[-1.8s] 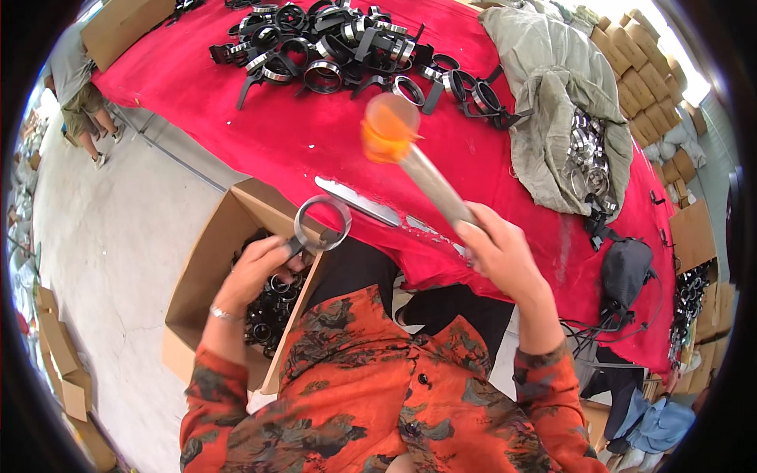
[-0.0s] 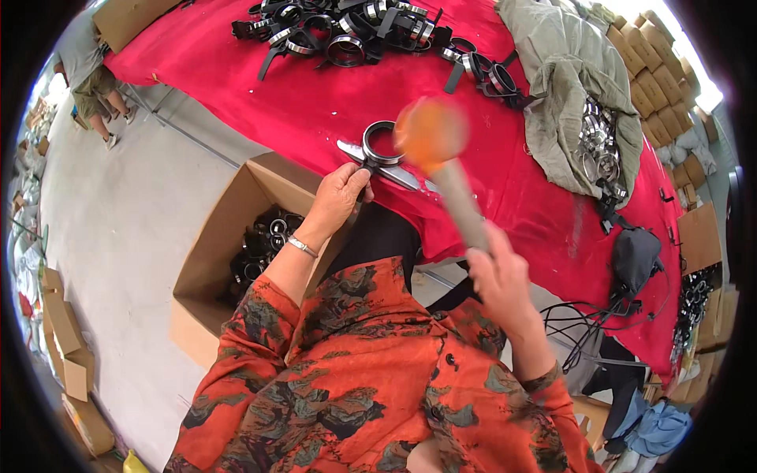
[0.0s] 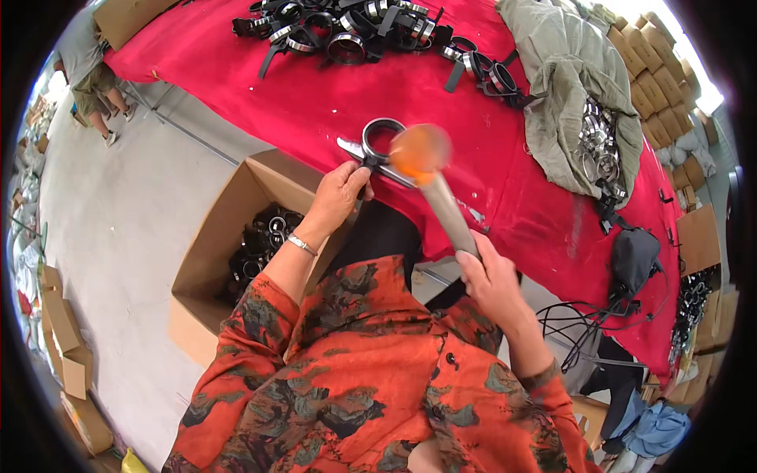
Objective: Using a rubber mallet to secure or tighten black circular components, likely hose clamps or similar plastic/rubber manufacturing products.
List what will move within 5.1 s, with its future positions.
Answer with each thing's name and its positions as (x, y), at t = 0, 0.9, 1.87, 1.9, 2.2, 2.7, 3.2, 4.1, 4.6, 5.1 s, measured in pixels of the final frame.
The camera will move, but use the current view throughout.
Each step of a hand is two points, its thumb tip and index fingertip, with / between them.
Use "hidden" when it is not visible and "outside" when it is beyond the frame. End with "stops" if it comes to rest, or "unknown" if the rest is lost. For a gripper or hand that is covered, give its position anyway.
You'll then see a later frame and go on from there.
orange rubber mallet with wooden handle: (435, 192) (428, 125) (457, 163) (457, 154) (375, 142) (453, 135) (479, 177) (498, 188) (468, 156) (504, 149)
black ring clamp with metal band: (383, 141) (383, 139) (380, 141) (381, 141) (387, 141) (380, 142) (327, 169) hidden hidden hidden
black ring clamp with metal band: (475, 66) (475, 66) (475, 66) (475, 66) (475, 66) (475, 66) (475, 66) (433, 67) (372, 126) (392, 151)
left hand: (366, 167)/(367, 183) (367, 171)/(363, 188) (365, 170)/(363, 189) (364, 171)/(363, 188) (369, 169)/(363, 188) (362, 172)/(362, 191) (294, 197)/(297, 204) (417, 73)/(413, 76) (333, 152)/(331, 149) (365, 186)/(363, 198)
right hand: (468, 252)/(472, 225) (452, 169)/(449, 174) (477, 237)/(471, 223) (477, 235)/(472, 219) (418, 196)/(429, 187) (478, 196)/(469, 205) (506, 238)/(506, 224) (508, 223)/(530, 212) (481, 208)/(483, 204) (512, 235)/(500, 218)

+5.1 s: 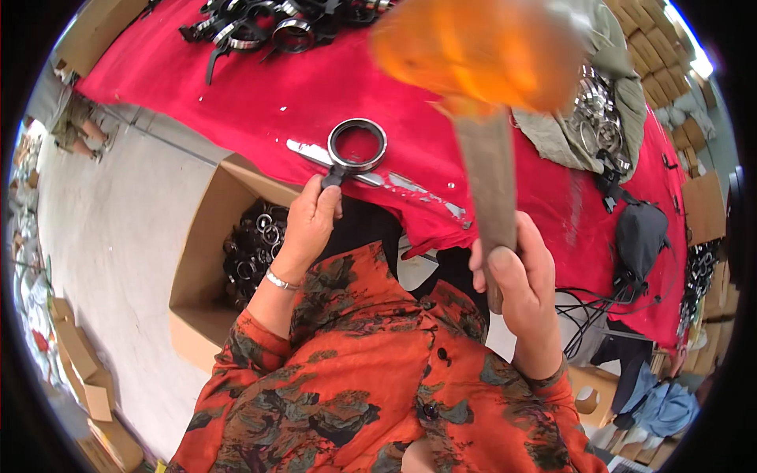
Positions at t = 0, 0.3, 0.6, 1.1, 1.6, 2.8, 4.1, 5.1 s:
orange rubber mallet with wooden handle: (485, 136) (451, 177) (362, 161) (413, 117) (479, 111) (378, 89) (503, 172) (509, 164)
black ring clamp with metal band: (430, 41) (430, 41) (430, 41) (430, 41) (430, 41) (430, 41) (463, 28) (414, 119)
left hand: (331, 186)/(333, 197) (342, 185)/(340, 198) (350, 183)/(340, 195) (348, 180)/(345, 196) (342, 181)/(340, 194) (349, 183)/(337, 196) (459, 43)/(461, 41) (390, 131)/(387, 149)
right hand: (496, 246)/(483, 221) (476, 257)/(470, 242) (415, 227)/(427, 212) (449, 156)/(442, 187) (497, 186)/(484, 205) (422, 176)/(441, 173) (538, 214)/(557, 202) (542, 205)/(559, 193)

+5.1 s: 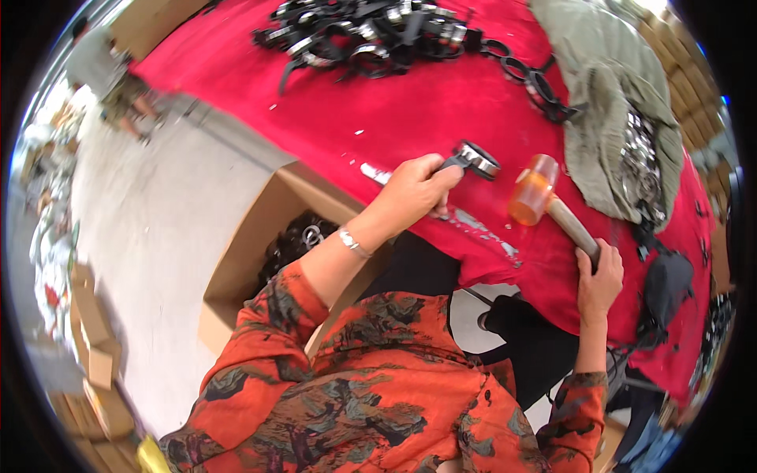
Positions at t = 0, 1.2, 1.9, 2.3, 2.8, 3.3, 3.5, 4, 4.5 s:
orange rubber mallet with wooden handle: (556, 209) (498, 214) (415, 248) (503, 215) (517, 145) (476, 116) (426, 160) (495, 180) (489, 227)
black ring clamp with metal band: (478, 161) (426, 173) (401, 165) (429, 181) stops
left hand: (458, 172)/(452, 187) (407, 204)/(414, 209) (359, 201)/(371, 196) (408, 214)/(415, 219) (407, 210)/(413, 214) (411, 214)/(405, 222) (418, 214)/(412, 220) (410, 212)/(404, 222) (412, 209)/(415, 216)
right hand: (582, 251)/(599, 240) (505, 285)/(493, 283) (441, 329)/(460, 308) (498, 299)/(503, 296) (527, 215)/(519, 236) (489, 218)/(501, 236) (472, 227)/(491, 230) (496, 287)/(511, 275) (489, 298)/(495, 300)

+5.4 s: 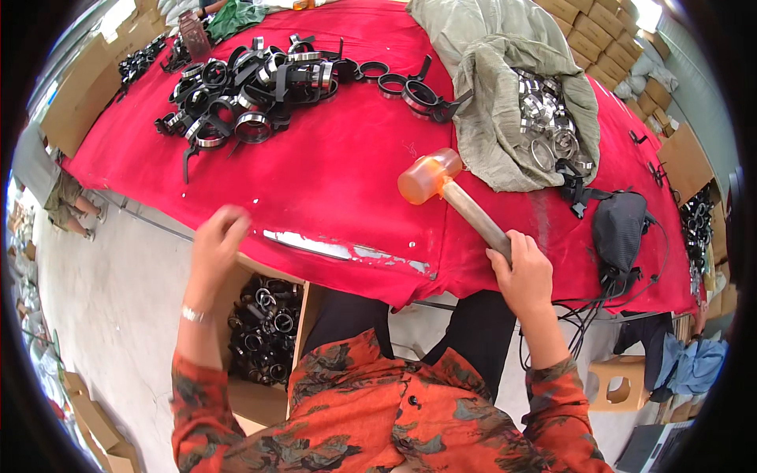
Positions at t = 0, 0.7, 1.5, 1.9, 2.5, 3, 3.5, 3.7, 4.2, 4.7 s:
orange rubber mallet with wooden handle: (455, 197) (446, 206) (446, 213) (449, 206) (452, 222) (377, 241) (404, 233) (393, 228) (338, 145) (308, 162)
black ring clamp with metal band: (420, 97) (399, 108) (364, 141) (364, 141) (326, 148) (314, 216) (312, 209) (312, 206) (316, 216) (323, 214)
black ring clamp with metal band: hidden hidden (398, 82) (365, 175) stops
black ring clamp with strap: (393, 84) (393, 84) (393, 84) (393, 108) (379, 119) stops
black ring clamp with strap: (373, 71) (373, 71) (373, 71) (362, 92) (353, 104) stops
left hand: (244, 221)/(244, 218) (441, 118)/(452, 114) (394, 93)/(373, 72) (374, 131)/(375, 117) (318, 189)/(314, 185) (290, 263)/(303, 264) (300, 254)/(305, 266) (300, 254)/(306, 268) (306, 261)/(309, 274) (307, 260)/(309, 273)
right hand: (492, 253)/(510, 236) (484, 265)/(502, 240) (486, 270)/(504, 242) (487, 264)/(507, 239) (483, 297)/(476, 278) (410, 314)/(414, 287) (423, 325)/(431, 279) (429, 316)/(429, 287) (380, 233)/(385, 209) (356, 253)/(364, 219)

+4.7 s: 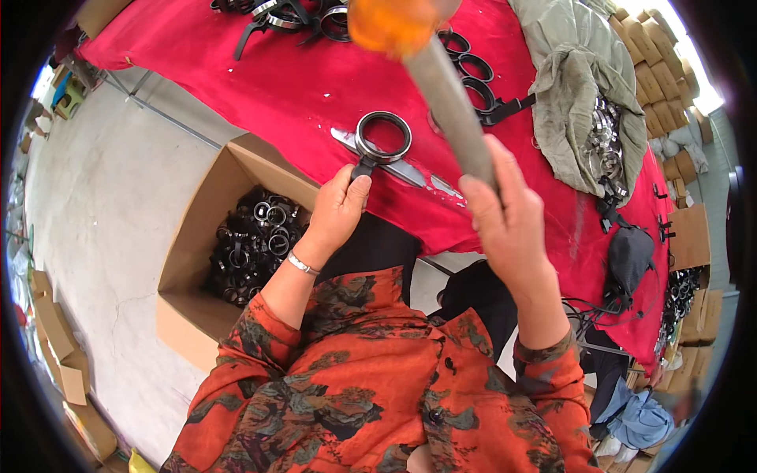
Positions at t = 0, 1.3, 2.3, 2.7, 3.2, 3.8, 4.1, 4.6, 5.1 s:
orange rubber mallet with wooden handle: (432, 71) (469, 173) (422, 105) (396, 125) (517, 212) (499, 219) (510, 211) stops
black ring clamp with metal band: (383, 136) (377, 128) (387, 137) (386, 139) (274, 174) hidden hidden hidden hidden
black ring clamp with metal band: (448, 112) (448, 112) (448, 112) (448, 112) (448, 112) (447, 113) (425, 122) (403, 133) (396, 130)
left hand: (366, 175)/(358, 191) (367, 164)/(364, 182) (371, 174)/(366, 190) (374, 168)/(369, 183) (267, 210)/(259, 210) (507, 107)/(502, 104) (403, 99)/(409, 96) (381, 162)/(382, 173) (373, 160)/(380, 173)
right hand: (454, 179)/(463, 149) (488, 256)/(491, 224) (455, 178)/(461, 155) (451, 198)/(460, 167) (530, 277)/(534, 260) (494, 282)/(497, 271) (508, 273)/(495, 266) (504, 271)/(492, 264) (502, 273)/(493, 269)

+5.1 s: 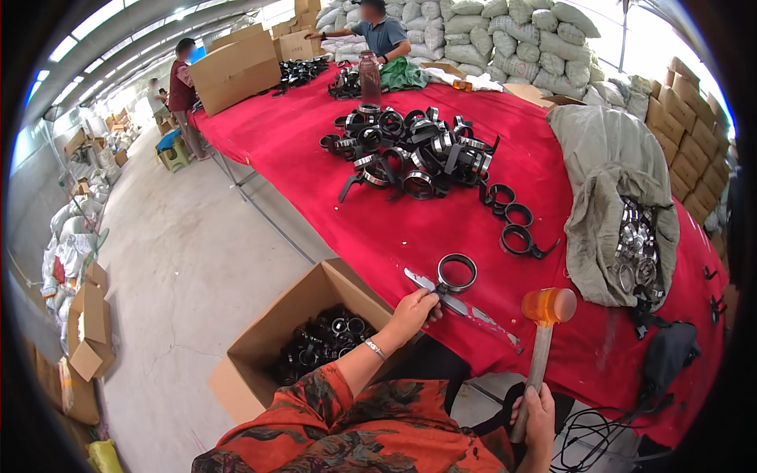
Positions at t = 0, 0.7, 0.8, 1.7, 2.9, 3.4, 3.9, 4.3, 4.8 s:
orange rubber mallet with wooden handle: (543, 337) (536, 293) (522, 311) (474, 265) (502, 326) (508, 277) (494, 248) (462, 263) (518, 329)
left hand: (435, 294)/(440, 305) (428, 300)/(432, 308) (430, 301)/(433, 311) (437, 306)/(438, 318) (437, 303)/(437, 318) (430, 304)/(432, 318) (433, 305)/(435, 317) (435, 302)/(438, 315) (427, 308)/(430, 319)
right hand: (531, 388)/(526, 386) (524, 374)/(529, 347) (511, 379)/(523, 350) (492, 320)/(503, 308) (502, 385)/(516, 364) (519, 334)/(515, 324) (511, 307)/(512, 300) (488, 316)/(496, 302) (524, 386)/(525, 372)

